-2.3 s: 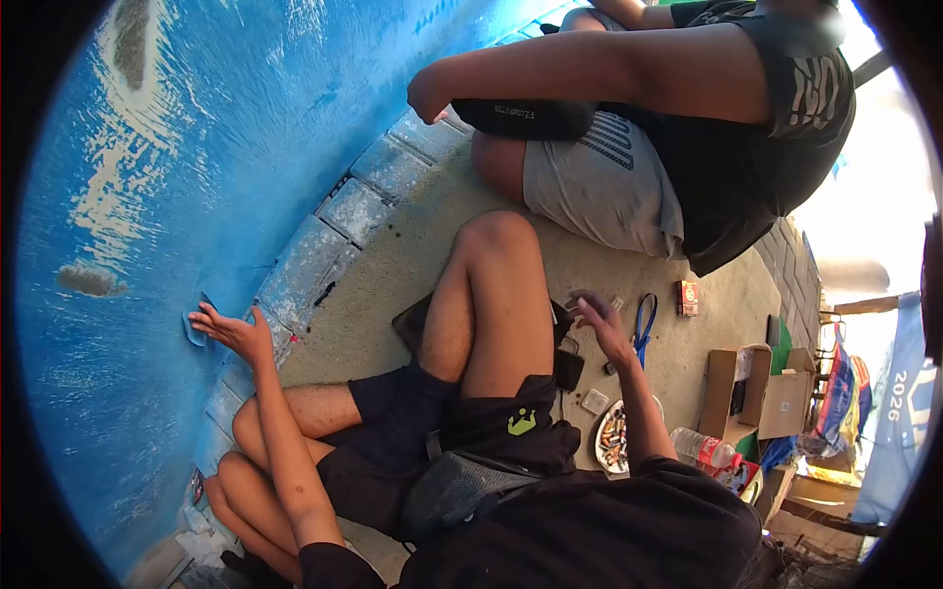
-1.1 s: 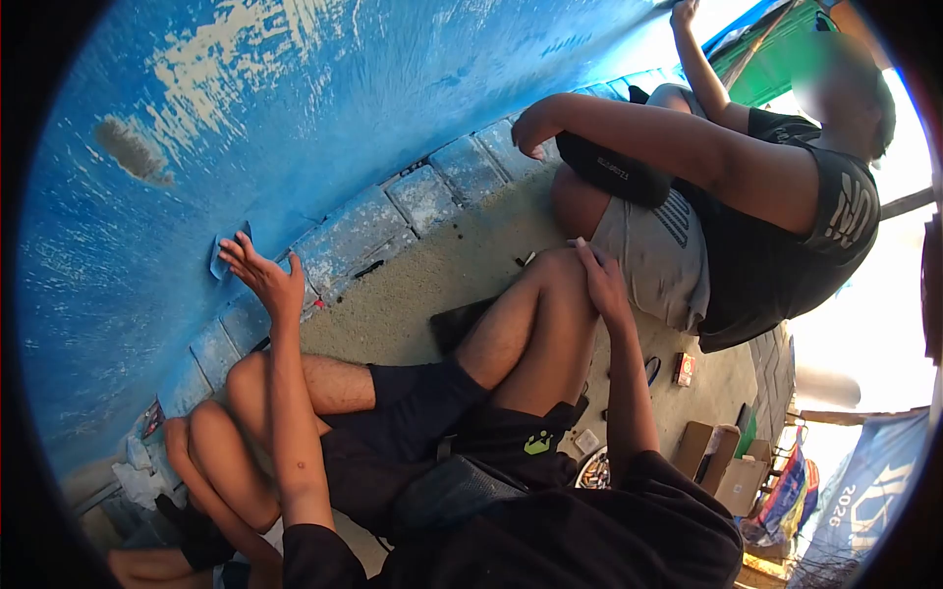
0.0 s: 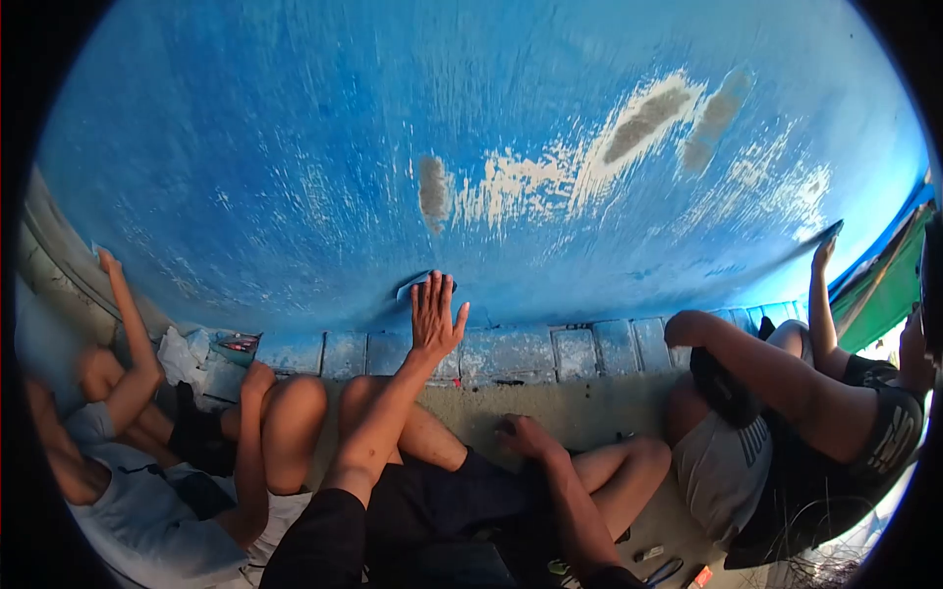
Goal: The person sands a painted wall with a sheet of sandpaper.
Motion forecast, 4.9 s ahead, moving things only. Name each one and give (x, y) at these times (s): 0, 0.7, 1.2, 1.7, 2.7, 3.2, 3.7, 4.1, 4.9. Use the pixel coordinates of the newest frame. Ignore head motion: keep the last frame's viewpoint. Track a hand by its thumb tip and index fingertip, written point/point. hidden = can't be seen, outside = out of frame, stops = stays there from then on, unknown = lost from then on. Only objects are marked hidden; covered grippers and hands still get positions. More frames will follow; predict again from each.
blue sandpaper sheet: (421, 289) (420, 239) (408, 62) (419, 244) (340, 30) (372, 187) (473, 318) (482, 370) (501, 398)
left hand: (464, 303)/(444, 273) (474, 266)/(460, 226) (484, 113)/(474, 48) (464, 278)/(461, 239) (429, 66)/outside (403, 200)/(401, 167) (473, 333)/(468, 309) (476, 365)/(483, 356) (496, 394)/(501, 388)
right hand: (498, 434)/(501, 425) (495, 442)/(498, 433) (494, 446)/(497, 436) (493, 444)/(498, 435) (597, 376)/(589, 368) (535, 386)/(531, 390) (536, 388)/(531, 399) (528, 392)/(524, 399) (534, 388)/(533, 387)

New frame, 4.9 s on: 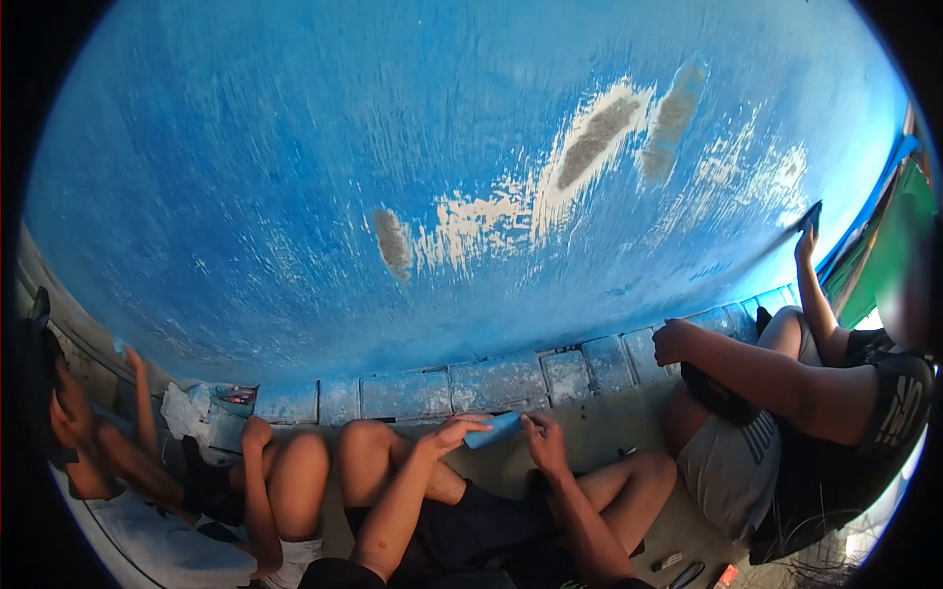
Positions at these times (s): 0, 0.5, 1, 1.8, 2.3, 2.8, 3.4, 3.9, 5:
blue sandpaper sheet: (494, 430) (502, 411) (504, 411) (514, 403) (508, 416) (507, 422) (506, 417) stops
left hand: (488, 427)/(494, 420) (469, 396)/(481, 403) (467, 405)/(477, 397) (437, 384)/(449, 377) (465, 391)/(480, 395) (472, 397)/(482, 399) (473, 399)/(478, 405) (478, 401)/(485, 392) (482, 402)/(488, 391)
right hand: (525, 418)/(524, 417) (538, 411)/(533, 413) (539, 411)/(534, 412) (544, 406)/(538, 409) (540, 411)/(535, 416) (543, 411)/(537, 416) (540, 415)/(536, 419) (548, 410)/(539, 413) (549, 409)/(542, 412)

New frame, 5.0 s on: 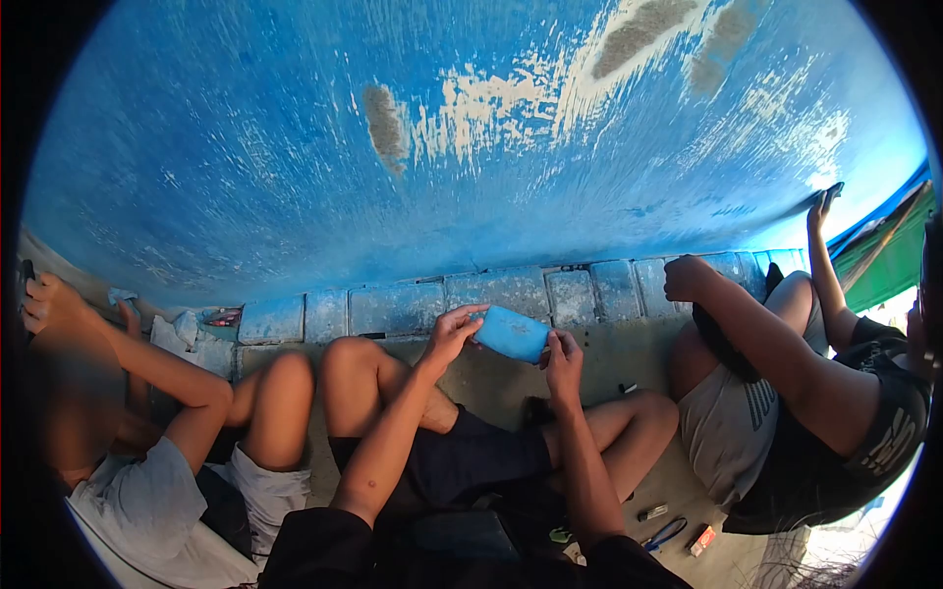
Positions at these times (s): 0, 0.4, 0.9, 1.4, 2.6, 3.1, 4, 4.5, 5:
blue sandpaper sheet: (513, 334) (513, 335) (512, 335) (512, 339) (529, 355) (517, 51) (494, 112) stops
left hand: (480, 319)/(487, 308) (484, 323)/(489, 309) (483, 320)/(489, 308) (484, 326)/(488, 312) (489, 333)/(497, 334) (485, 318)/(490, 327) (487, 313)/(493, 326) (490, 318)/(492, 329) (488, 320)/(492, 333)
right hand: (553, 333)/(545, 336) (553, 334)/(545, 337) (553, 333)/(545, 338) (551, 339)/(545, 345) (559, 335)/(531, 341) (470, 78)/(546, 18) (457, 143)/(486, 91) (458, 142)/(482, 91) (468, 145)/(485, 88)

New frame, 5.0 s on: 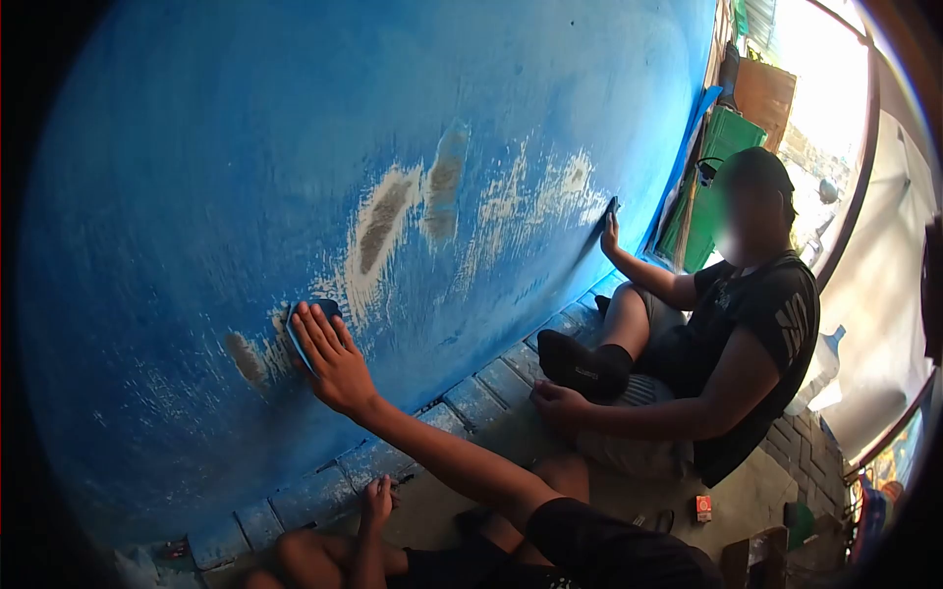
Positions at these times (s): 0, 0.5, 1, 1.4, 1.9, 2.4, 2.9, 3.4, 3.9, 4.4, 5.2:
blue sandpaper sheet: (311, 324) (312, 325) (312, 326) (312, 338) (309, 337) (305, 336) (371, 487) (413, 450) (402, 477) (390, 502) (196, 428)
left hand: (385, 475)/(395, 484) (389, 478)/(395, 486) (395, 482)/(385, 476) (392, 477)/(387, 477) (385, 471)/(383, 474) (385, 470)/(383, 473) (353, 469)/(354, 474) (352, 485)/(352, 488) (368, 482)/(366, 485) (351, 475)/(387, 483) (193, 457)/(168, 416)

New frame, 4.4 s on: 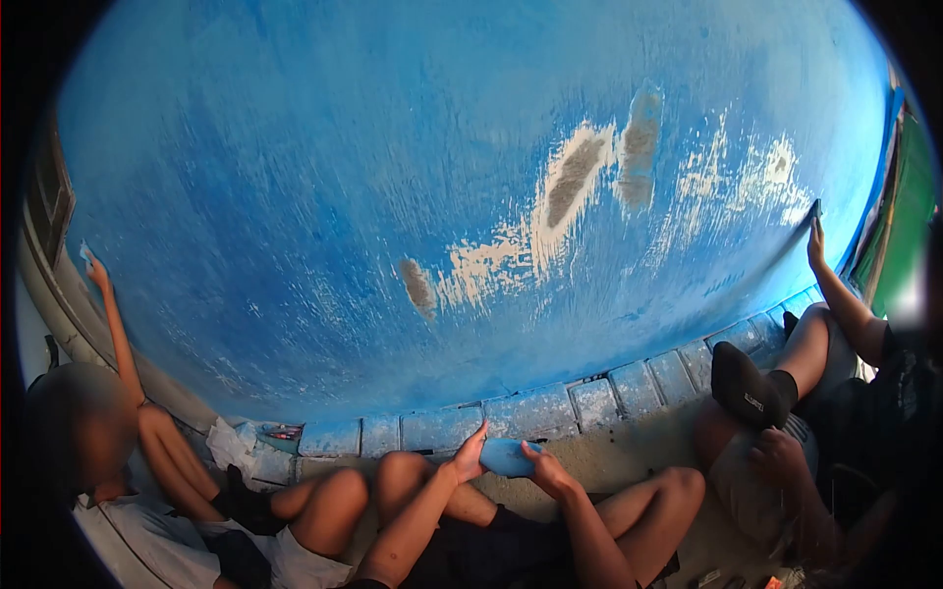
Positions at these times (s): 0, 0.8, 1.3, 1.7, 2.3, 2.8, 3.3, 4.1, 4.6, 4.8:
blue sandpaper sheet: (508, 456) (342, 332) (376, 235) (407, 280) (404, 288) (381, 223) (379, 221) (381, 225) (382, 227) (392, 249)
left hand: (485, 419)/(516, 438) (328, 353)/(320, 317) (438, 259)/(386, 220) (462, 303)/(417, 263) (454, 316)/(414, 274) (454, 256)/(388, 209) (458, 257)/(390, 209) unknown
right hand: (522, 441)/(508, 449) (515, 466)/(523, 458) (512, 473)/(515, 464) (514, 472)/(519, 472) (547, 421)/(525, 417) (644, 358)/(585, 318) (807, 516)/(809, 371) (786, 579)/(809, 436) outside/(817, 453) outside/(825, 461)

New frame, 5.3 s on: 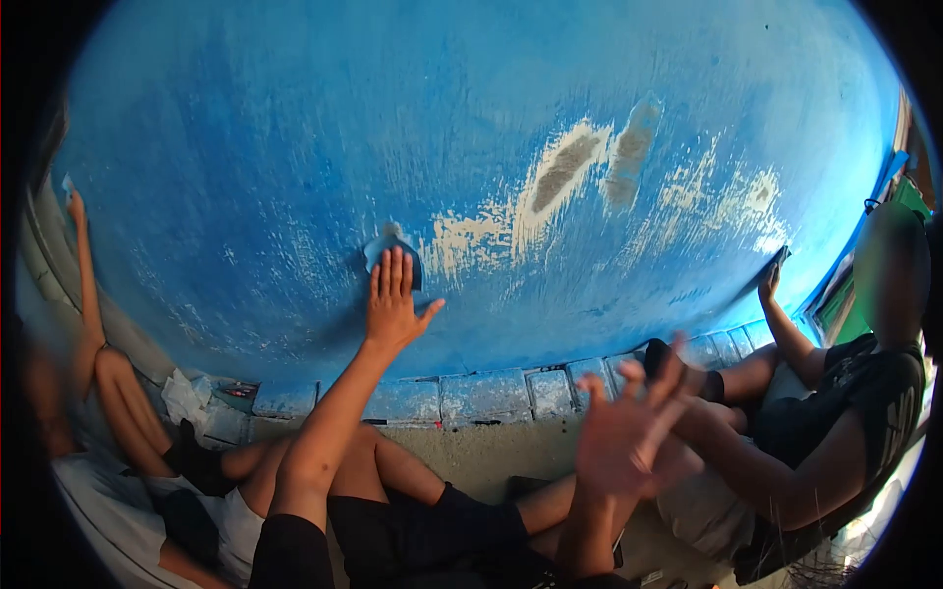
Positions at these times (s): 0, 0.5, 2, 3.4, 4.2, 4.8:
blue sandpaper sheet: (392, 258) (370, 163) (393, 212) (398, 288) (398, 286) (384, 222)
left hand: (439, 302)/(401, 256) (442, 201)/(385, 152) (469, 239)/(406, 199) (457, 314)/(411, 278) (455, 316)/(411, 279) (453, 252)/(401, 209)
right hand: (695, 452)/(691, 357) (584, 402)/(577, 398) (538, 408)/(535, 405) (800, 527)/(751, 558) (799, 526)/(735, 566) (605, 405)/(590, 416)

